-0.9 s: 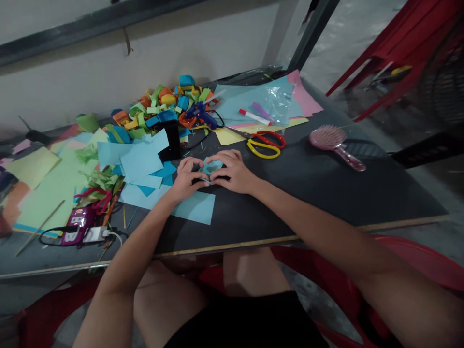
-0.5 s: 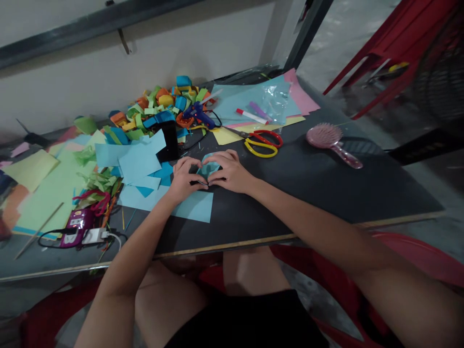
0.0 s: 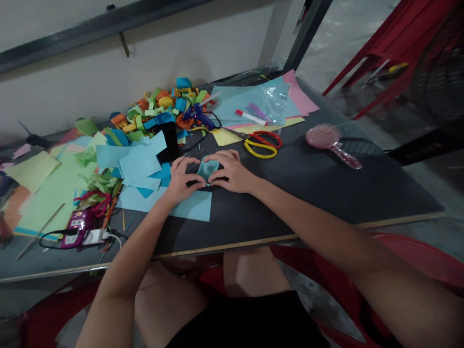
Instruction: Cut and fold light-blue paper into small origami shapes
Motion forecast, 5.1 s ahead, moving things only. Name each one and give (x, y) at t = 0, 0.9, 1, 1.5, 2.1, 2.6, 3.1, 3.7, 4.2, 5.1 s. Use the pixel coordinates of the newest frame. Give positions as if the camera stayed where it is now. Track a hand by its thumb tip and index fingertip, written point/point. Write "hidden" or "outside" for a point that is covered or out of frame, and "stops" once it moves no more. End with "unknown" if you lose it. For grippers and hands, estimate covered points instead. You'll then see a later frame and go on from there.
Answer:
small folded light-blue origami paper: (208, 169) (216, 177) (215, 173) (208, 175) (206, 173) (205, 168) (205, 166) (202, 164) (201, 170) (202, 168)
long flat light-blue paper sheet: (173, 204) (173, 204) (171, 203) (151, 202) stops
left hand: (205, 183)/(203, 183) (198, 178)/(204, 182) (192, 171)/(203, 170) (200, 182)/(202, 181) (203, 180)/(203, 166) (205, 180)/(204, 182) (198, 176)/(201, 171) (194, 173)/(200, 169) (196, 172)/(200, 173) (194, 175)/(198, 174)
right hand: (211, 182)/(210, 185) (217, 180)/(217, 174) (217, 178)/(220, 175) (221, 177)/(212, 177) (213, 176)/(205, 171) (213, 178)/(214, 179) (222, 166)/(219, 163) (216, 169)/(210, 166) (209, 170)/(203, 169) (209, 170)/(206, 173)

